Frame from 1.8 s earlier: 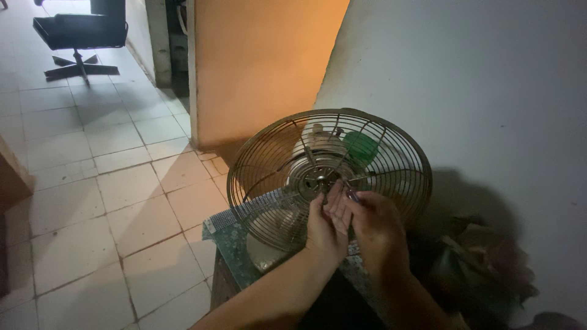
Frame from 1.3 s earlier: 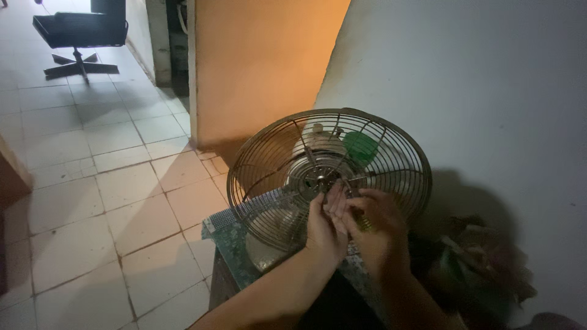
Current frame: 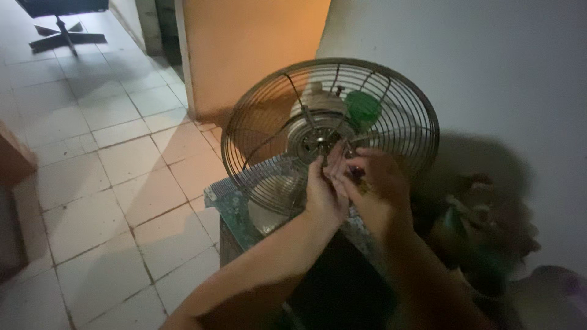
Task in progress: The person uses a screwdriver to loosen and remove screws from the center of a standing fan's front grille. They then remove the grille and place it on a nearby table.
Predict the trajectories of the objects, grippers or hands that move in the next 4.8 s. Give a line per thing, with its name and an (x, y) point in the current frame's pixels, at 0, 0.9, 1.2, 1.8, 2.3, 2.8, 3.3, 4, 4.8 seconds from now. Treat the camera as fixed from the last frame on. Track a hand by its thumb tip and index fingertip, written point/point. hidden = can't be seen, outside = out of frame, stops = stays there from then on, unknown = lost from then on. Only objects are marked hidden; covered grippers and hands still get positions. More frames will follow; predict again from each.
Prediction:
right hand: (345, 179)/(353, 162) (354, 173)/(360, 156) (355, 177)/(361, 162) (357, 178)/(358, 156) (365, 175)/(361, 158) (359, 177)/(358, 160) (357, 175)/(357, 157) (354, 179)/(355, 166) (360, 179)/(358, 167)

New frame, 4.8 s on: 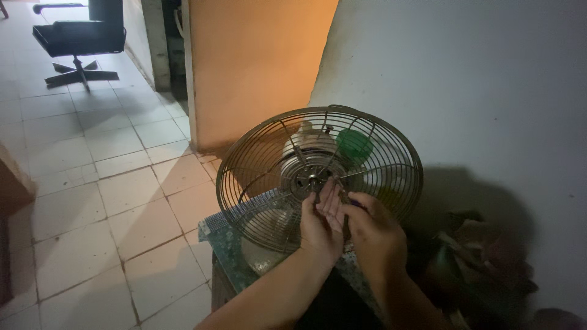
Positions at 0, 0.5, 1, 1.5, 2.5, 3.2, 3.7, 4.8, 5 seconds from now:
blue-handled screwdriver: (350, 200) (349, 199) (348, 194) (349, 193) (345, 197) (347, 194) (351, 203) (348, 209) (352, 214)
left hand: (311, 193)/(332, 180) (311, 193)/(333, 181) (311, 193)/(334, 179) (312, 193)/(333, 180) (310, 192)/(332, 180) (308, 190)/(332, 177) (308, 189)/(332, 180) (303, 188)/(330, 180) (299, 190)/(331, 184)
right hand: (351, 218)/(349, 206) (349, 208)/(353, 190) (342, 214)/(346, 199) (356, 210)/(352, 190) (347, 214)/(348, 200) (347, 213)/(347, 196) (347, 212)/(357, 198) (350, 220)/(356, 207) (350, 219)/(357, 206)

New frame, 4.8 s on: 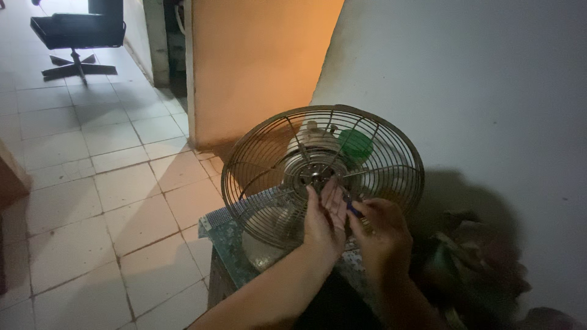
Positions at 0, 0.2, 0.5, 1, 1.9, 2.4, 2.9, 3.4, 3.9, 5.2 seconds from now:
blue-handled screwdriver: (352, 207) (356, 212) (380, 219) (341, 278) (357, 250) (364, 236) (363, 221) (350, 233) (343, 233) (347, 226)
left hand: (306, 186)/(333, 179) (303, 188)/(334, 182) (289, 200)/(337, 193) (285, 230)/(335, 235) (309, 263)/(315, 256) (313, 213)/(323, 201) (316, 216)/(329, 206) (316, 223)/(332, 212) (317, 233)/(334, 221) (311, 219)/(325, 203)
right hand: (353, 218)/(360, 205) (353, 216)/(361, 204) (388, 228)/(391, 209) (321, 282)/(320, 271) (318, 302)/(324, 290) (381, 215)/(366, 226) (355, 220)/(362, 209) (341, 227)/(344, 223) (340, 233)/(347, 229) (338, 224)/(343, 226)

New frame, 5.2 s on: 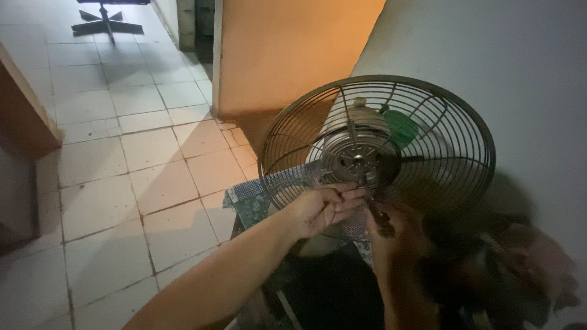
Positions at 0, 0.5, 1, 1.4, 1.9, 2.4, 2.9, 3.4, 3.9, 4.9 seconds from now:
blue-handled screwdriver: (378, 214) (375, 211) (372, 216) (369, 201) (369, 203) (366, 198) (361, 202) (364, 194) stops
left hand: (341, 201)/(357, 186) (340, 198)/(358, 186) (340, 203)/(356, 186) (338, 204)/(357, 182) (350, 184)/(356, 192) (369, 184)/(360, 200) (360, 189)/(362, 206) (357, 186)/(363, 206) stops
right hand: (369, 210)/(374, 213) (367, 214)/(378, 206) (363, 214)/(369, 206) (360, 209)/(366, 195) (362, 211)/(369, 198) (385, 198)/(358, 207) (366, 194)/(357, 214) (358, 196)/(354, 218) (371, 197)/(359, 207) (363, 204)/(365, 201)

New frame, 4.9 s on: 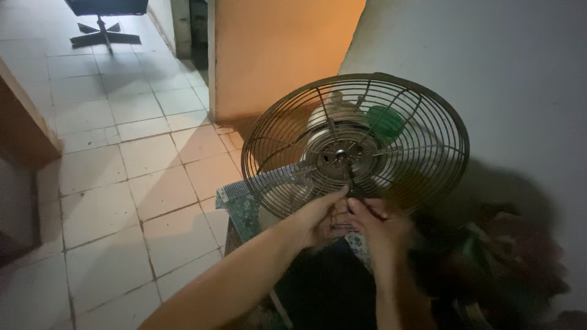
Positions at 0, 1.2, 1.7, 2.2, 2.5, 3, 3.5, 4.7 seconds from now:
blue-handled screwdriver: (355, 192) (361, 197) (362, 200) (362, 201) (361, 205) (358, 204) (359, 203) (363, 206)
left hand: (345, 185)/(358, 204) (351, 194)/(357, 202) (351, 198)/(353, 209) (353, 196)/(361, 209) (351, 195)/(357, 208) (350, 193)/(359, 209) (353, 195)/(355, 207) (340, 211)/(357, 192)
right hand: (354, 201)/(356, 198) (353, 200)/(357, 198) (355, 206)/(359, 210) (361, 205)/(367, 210) (350, 215)/(368, 213) (356, 209)/(360, 213) (361, 211)/(361, 214) (360, 221)/(374, 207)

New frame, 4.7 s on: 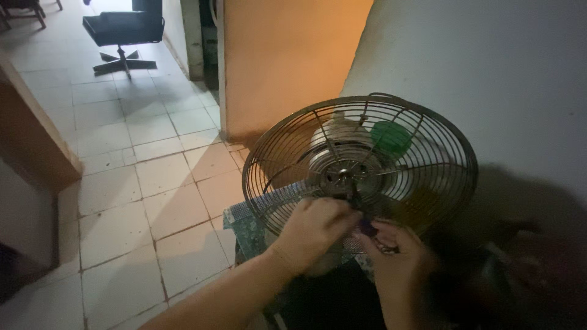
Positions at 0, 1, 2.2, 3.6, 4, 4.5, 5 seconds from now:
blue-handled screwdriver: (365, 225) (362, 226) (361, 236) (368, 230) (364, 230) (363, 229) (359, 228)
left hand: (340, 231)/(356, 212) (345, 224)/(365, 212) (351, 238)/(364, 227) (349, 230)/(358, 220) (349, 233)/(366, 223) (349, 230)/(359, 219) (347, 228)/(353, 222)
right hand: (362, 241)/(376, 225) (362, 239)/(370, 221) (360, 248)/(369, 237) (359, 241)/(371, 227) (357, 243)/(369, 228) (353, 243)/(369, 229) (352, 244)/(364, 233)

